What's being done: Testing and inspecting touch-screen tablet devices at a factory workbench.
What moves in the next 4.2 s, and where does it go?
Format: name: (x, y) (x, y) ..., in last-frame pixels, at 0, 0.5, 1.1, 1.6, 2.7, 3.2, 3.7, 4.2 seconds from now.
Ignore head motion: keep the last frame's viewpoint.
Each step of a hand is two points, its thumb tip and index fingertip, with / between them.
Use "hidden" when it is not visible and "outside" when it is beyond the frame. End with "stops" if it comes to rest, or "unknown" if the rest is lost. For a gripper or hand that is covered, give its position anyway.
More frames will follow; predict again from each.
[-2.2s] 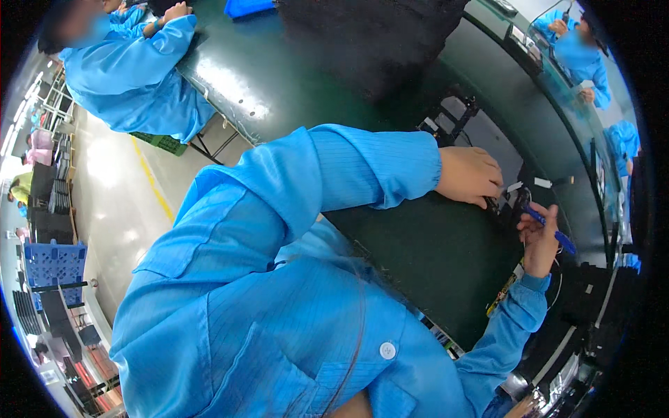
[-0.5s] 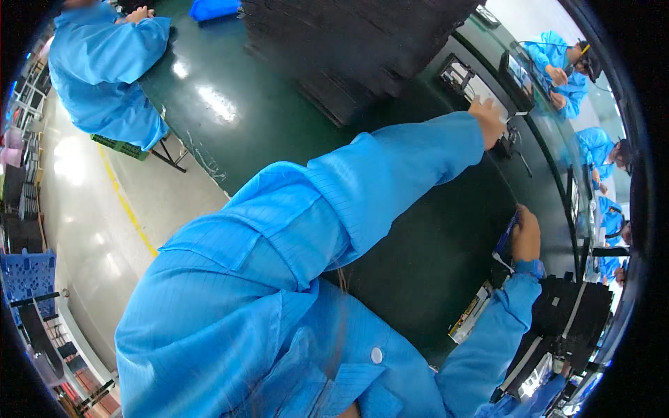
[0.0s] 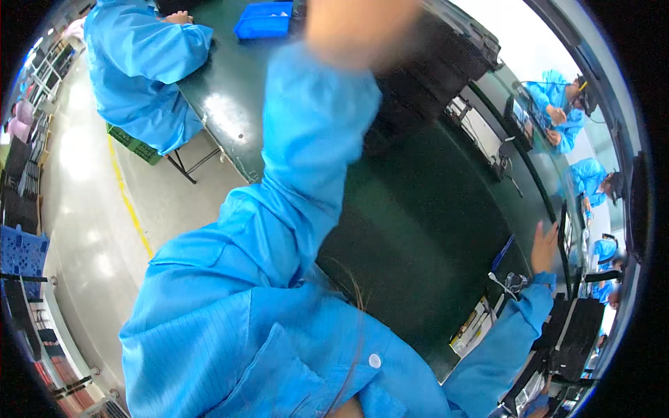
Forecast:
black tablet screen assembly with silver back: (444, 23) outside (517, 219) (434, 285) (437, 319) (453, 271) (422, 270) (426, 259)
left hand: outside outside (489, 128)/(505, 153) (396, 232)/(389, 229) (413, 311)/(426, 306) (420, 232)/(426, 221) (416, 228)/(393, 222) (448, 344)/(460, 328)
right hand: (534, 224)/(548, 216) (489, 38)/(471, 35) (549, 308)/(544, 283) (481, 336)/(481, 321) (456, 337)/(468, 310) (522, 315)/(524, 301) (495, 313)/(495, 309) (490, 338)/(488, 332)

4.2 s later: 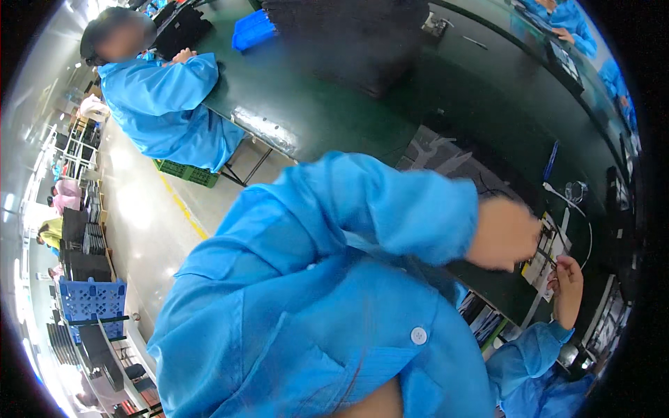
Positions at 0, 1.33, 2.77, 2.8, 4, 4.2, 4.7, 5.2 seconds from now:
black tablet screen assembly with silver back: (460, 180) (460, 180) (460, 180) (460, 180) (463, 217) (456, 203) stops
left hand: (508, 270)/(518, 248) (525, 242)/(523, 236) (522, 241)/(519, 235) (522, 241)/(519, 235) (502, 204)/(497, 180) (525, 253)/(531, 238) (536, 243)/(537, 232) (520, 242)/(519, 233)
right hand: (561, 264)/(558, 259) (545, 240)/(543, 235) (540, 243)/(542, 234) (539, 243)/(542, 234) (539, 244)/(538, 235) (539, 250)/(538, 243) (529, 250)/(538, 242) (535, 250)/(538, 242)

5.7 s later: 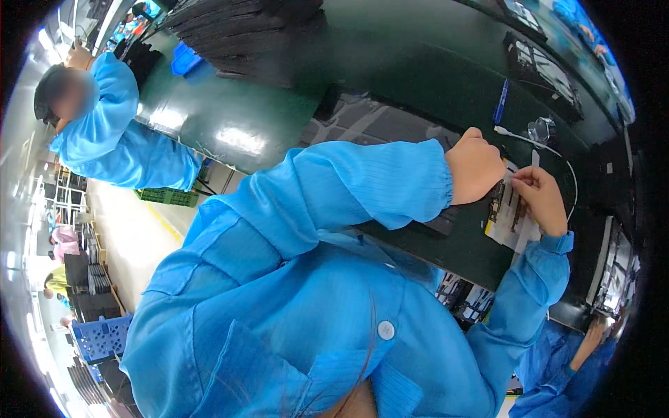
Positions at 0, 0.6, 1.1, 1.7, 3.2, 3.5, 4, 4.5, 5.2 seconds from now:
black tablet screen assembly with silver back: (385, 146) (385, 146) (385, 146) (385, 146) (400, 161) (398, 152) (399, 141) (406, 134) (415, 133)
left hand: (486, 181)/(483, 178) (488, 182)/(486, 179) (486, 181)/(485, 180) (490, 178)/(490, 181) (310, 124)/(322, 112) (285, 108)/(310, 98) (345, 70)/(364, 89) (352, 60)/(379, 80) (345, 53)/(372, 72)
right hand: (516, 183)/(516, 181) (517, 182)/(516, 181) (518, 183)/(517, 181) (510, 187)/(515, 182) (533, 176)/(533, 177) (534, 178)/(534, 179) (430, 213)/(454, 206) (393, 215)/(405, 182) (415, 198)/(440, 185)

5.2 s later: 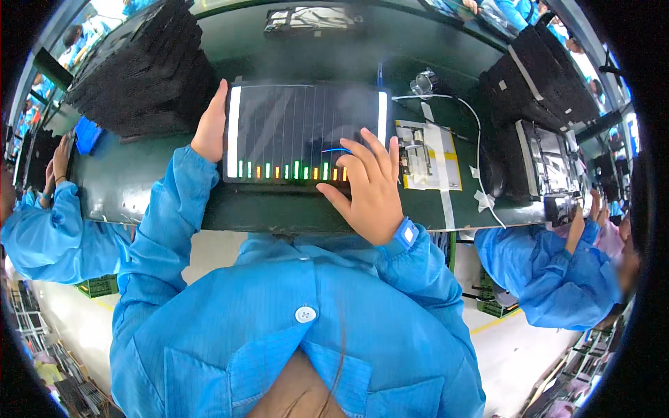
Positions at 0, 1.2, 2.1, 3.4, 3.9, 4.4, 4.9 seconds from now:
left hand: (227, 85)/(254, 94) (242, 80)/(269, 94) (254, 74)/(289, 91) (284, 117)/(283, 94) (283, 115)/(278, 96) (280, 109)/(285, 95) (281, 116)/(292, 99)
right hand: (328, 186)/(344, 166) (306, 207)/(328, 193) (269, 63)/(287, 57) unknown

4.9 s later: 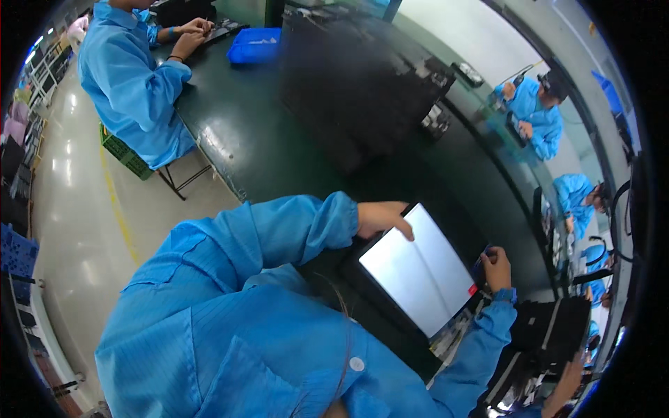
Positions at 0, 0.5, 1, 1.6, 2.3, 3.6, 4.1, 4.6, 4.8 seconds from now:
black tablet screen assembly with silver back: (418, 270) (418, 270) (420, 271) (417, 267) (429, 283) stops
roll of masking tape: hidden hidden (601, 93) (497, 261) (517, 266) (520, 254) (494, 267) (511, 259) (506, 255)
left hand: (413, 240)/(422, 227) (412, 240)/(421, 227) (413, 244)/(425, 231) (432, 199)/(396, 214) (494, 301)/(514, 280) (502, 287)/(511, 270) (508, 281)/(506, 265) (506, 295)/(507, 276) (506, 290)/(507, 270)
right hand: (483, 256)/(490, 251) (617, 119)/(615, 111) (602, 96)/(602, 89) (521, 287)/(544, 260) (545, 270)/(538, 246) (508, 262)/(493, 239) (514, 265)/(523, 242) (513, 253)/(528, 233) (498, 253)/(501, 229)

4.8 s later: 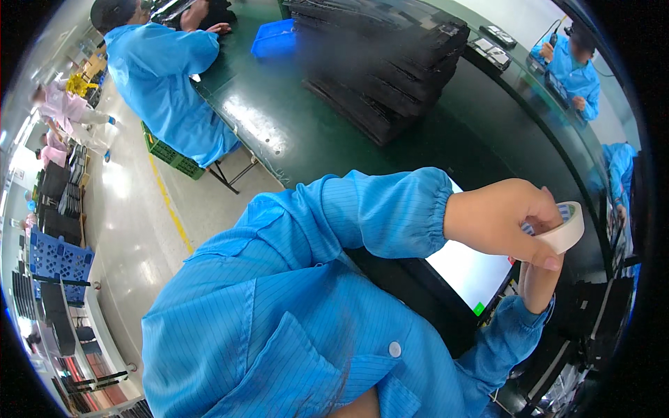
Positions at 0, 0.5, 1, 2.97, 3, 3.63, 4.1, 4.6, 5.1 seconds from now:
roll of masking tape: (552, 229) (566, 220) (544, 244) (554, 233) (554, 233) (557, 226) (552, 226) (548, 219) (549, 212)
left hand: (548, 269)/(551, 245) (539, 268)/(555, 244) (552, 246)/(549, 239) (549, 232)/(551, 226) (545, 247)/(547, 236) (530, 258)/(543, 244) (527, 264)/(539, 252) (528, 254)/(538, 240) (526, 254)/(537, 241)
right hand: (545, 227)/(548, 200) (554, 237)/(535, 228) (565, 256)/(590, 223) (581, 264)/(574, 231) (589, 261)/(579, 227) (585, 266)/(590, 246) (568, 274)/(574, 252) (569, 263)/(575, 242) (567, 261)/(570, 246)

